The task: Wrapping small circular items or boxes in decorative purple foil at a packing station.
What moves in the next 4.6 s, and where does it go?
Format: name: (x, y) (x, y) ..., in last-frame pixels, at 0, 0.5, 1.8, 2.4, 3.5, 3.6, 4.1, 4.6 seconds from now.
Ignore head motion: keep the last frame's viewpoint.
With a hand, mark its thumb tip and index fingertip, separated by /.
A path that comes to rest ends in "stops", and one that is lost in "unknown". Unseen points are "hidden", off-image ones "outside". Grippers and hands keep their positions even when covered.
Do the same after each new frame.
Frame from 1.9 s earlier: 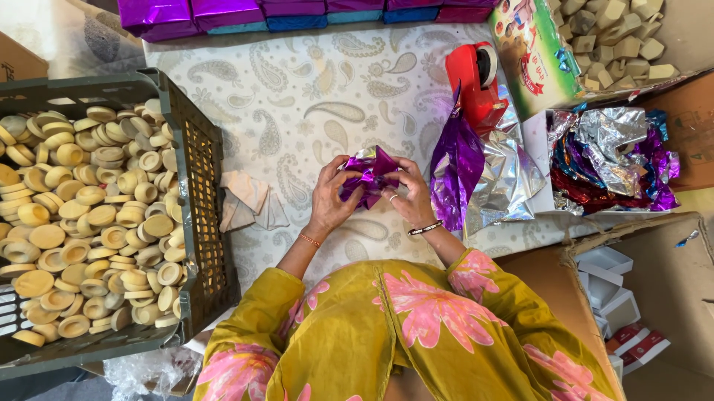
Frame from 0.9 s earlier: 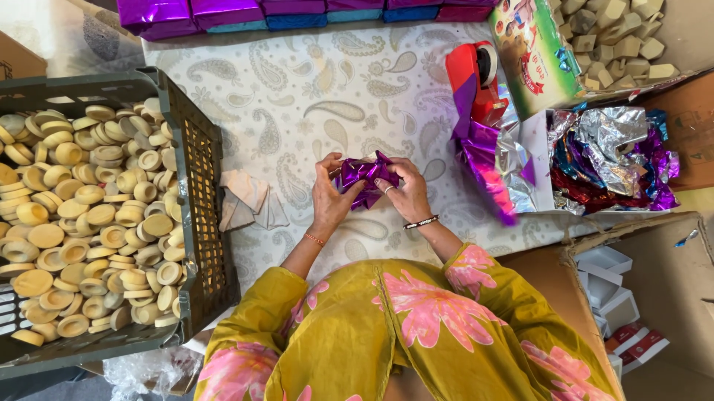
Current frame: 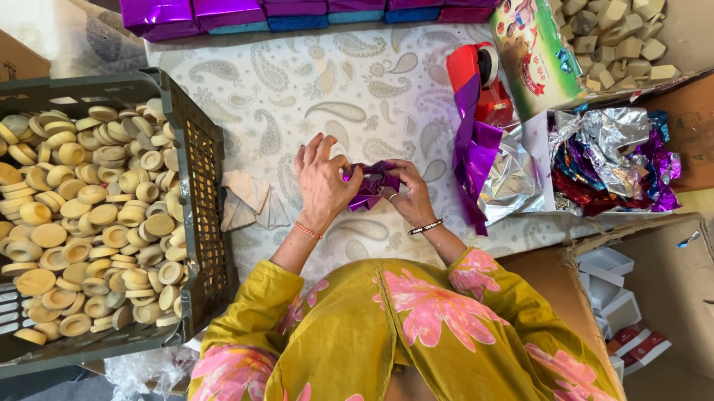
left hand: (356, 170)/(346, 176) (345, 190)/(353, 179) (349, 201)/(345, 189) (351, 204)/(339, 183) (358, 196)/(357, 180) stops
right hand: (384, 193)/(386, 178) (386, 195)/(388, 183) (383, 196)/(382, 184) (382, 190)/(377, 173) (373, 172)/(370, 163) (382, 165)/(381, 155) (398, 197)/(396, 180) (390, 199)/(385, 185)

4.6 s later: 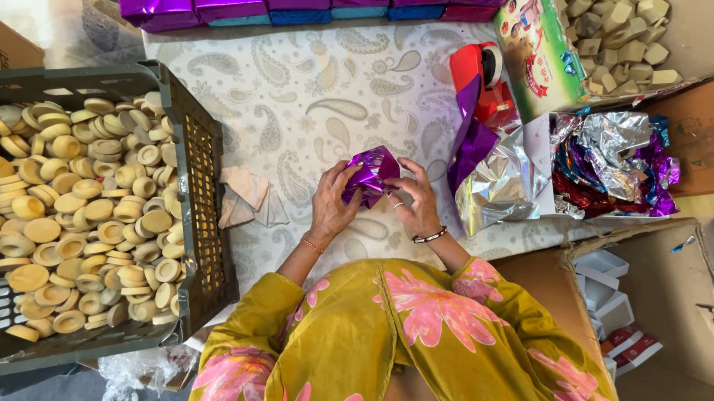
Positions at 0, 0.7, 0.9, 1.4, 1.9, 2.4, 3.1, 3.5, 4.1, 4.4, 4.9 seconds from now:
left hand: (359, 191)/(357, 165) (361, 190)/(358, 171) (362, 184)/(349, 167) (362, 192)/(344, 166) (367, 196)/(360, 184) (353, 199)/(349, 180) (366, 187)/(360, 174) (365, 183)/(355, 178) (365, 185)/(354, 170) (366, 185)/(360, 173) (366, 182)/(353, 156)
right hand: (393, 197)/(388, 183) (384, 190)/(384, 179) (383, 188)/(386, 177) (382, 186)/(395, 156) (388, 196)/(387, 179) (386, 198)/(385, 177) (382, 190)/(384, 175) (382, 190)/(386, 170) (384, 183)/(382, 171) (383, 183)/(381, 172) (382, 181)/(391, 150)

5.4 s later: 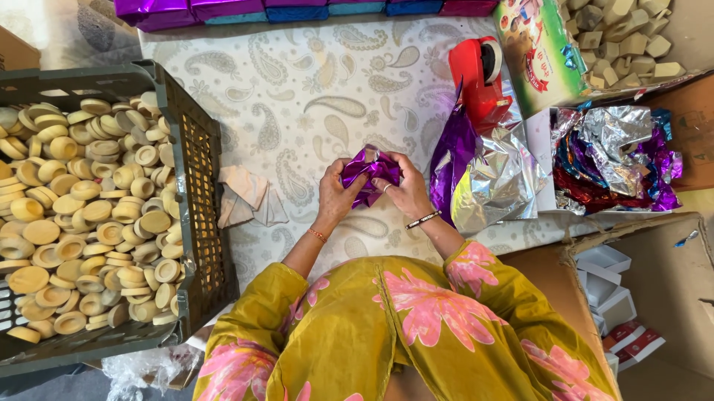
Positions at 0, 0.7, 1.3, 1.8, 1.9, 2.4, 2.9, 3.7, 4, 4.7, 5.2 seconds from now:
left hand: (365, 176)/(356, 166) (361, 187)/(367, 176) (359, 195)/(364, 186) (367, 190)/(365, 171) (366, 188)/(365, 171) (363, 182)/(364, 173) (362, 183)/(360, 175) (354, 187)/(349, 175) (356, 187)/(344, 184) (354, 189)/(347, 170) (351, 188)/(351, 186)
right hand: (375, 182)/(383, 155) (392, 188)/(381, 181) (392, 188)/(382, 182) (391, 188)/(381, 181) (391, 187)/(381, 182) (381, 188)/(384, 172) (383, 183)/(385, 176) (388, 185)/(386, 183) stops

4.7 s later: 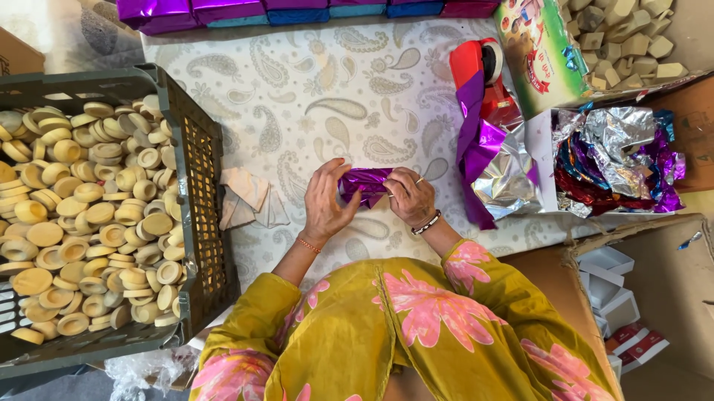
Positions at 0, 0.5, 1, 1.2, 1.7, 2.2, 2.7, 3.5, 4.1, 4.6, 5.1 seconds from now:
left hand: (355, 188)/(348, 169) (352, 187)/(352, 185) (361, 196)/(363, 178) (360, 195)/(363, 182) (358, 194)/(361, 183) (370, 192)/(365, 176) (374, 191)/(366, 176) (366, 191)/(366, 185) (365, 191)/(361, 170) (367, 188)/(368, 176) (359, 190)/(368, 181)
right hand: (390, 184)/(387, 182) (391, 186)/(386, 182) (393, 188)/(386, 185) (394, 188)/(386, 185) (391, 194)/(385, 187) (382, 194)/(380, 179) (382, 189)/(382, 181) (393, 194)/(382, 183) (395, 192)/(383, 181) (398, 192)/(384, 181) (402, 185)/(401, 179)

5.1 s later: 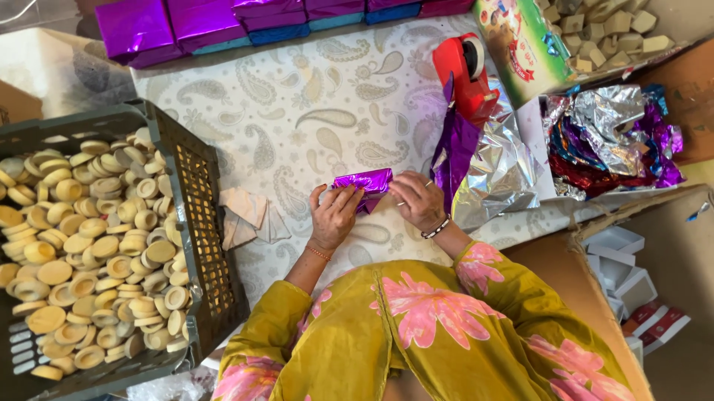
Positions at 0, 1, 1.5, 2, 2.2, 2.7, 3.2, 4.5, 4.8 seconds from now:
right hand: (393, 190)/(392, 184) (388, 191)/(386, 182) (499, 105)/(503, 103) (486, 93)/(490, 94) (486, 89)/(490, 91) (492, 93)/(493, 89) (493, 103)/(500, 97) (496, 114)/(496, 117) (502, 111)/(500, 113)

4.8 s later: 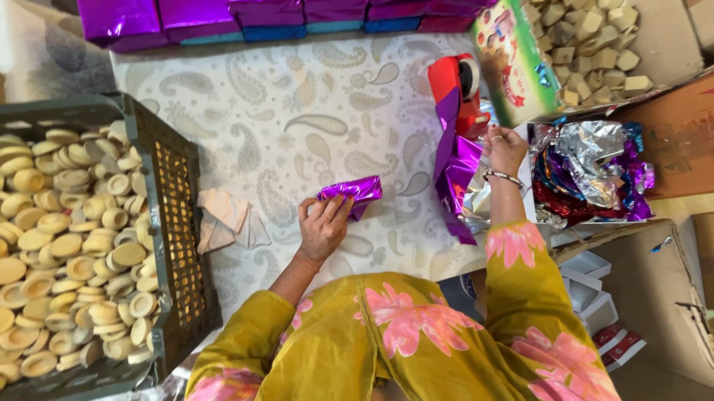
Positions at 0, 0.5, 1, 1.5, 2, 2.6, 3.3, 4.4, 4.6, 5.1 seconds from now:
box wrapped in purple foil: (351, 194) (351, 195) (353, 195) (352, 196) (353, 195) (354, 196) (356, 200) (351, 170) (356, 173) (359, 181)
piece of clear tape: (489, 129) (364, 202) (362, 201) (362, 203) hidden hidden hidden hidden hidden hidden
left hand: (342, 211)/(351, 197) (344, 211)/(351, 200) (346, 214)/(351, 203) (346, 214)/(352, 203) (346, 212)/(351, 202) (349, 210)/(352, 202) (351, 222)/(334, 177) (329, 200)/(321, 191) (340, 209)/(328, 192) (336, 222)/(316, 188)
right hand: (490, 130)/(488, 132) (367, 201)/(366, 205) (365, 202)/(363, 206) (363, 203)/(365, 213) (362, 203)/(369, 215) (376, 210)/(380, 216) (394, 218)/(395, 226) (364, 198)/(356, 196) (368, 195)/(365, 189) (376, 207)/(379, 190)

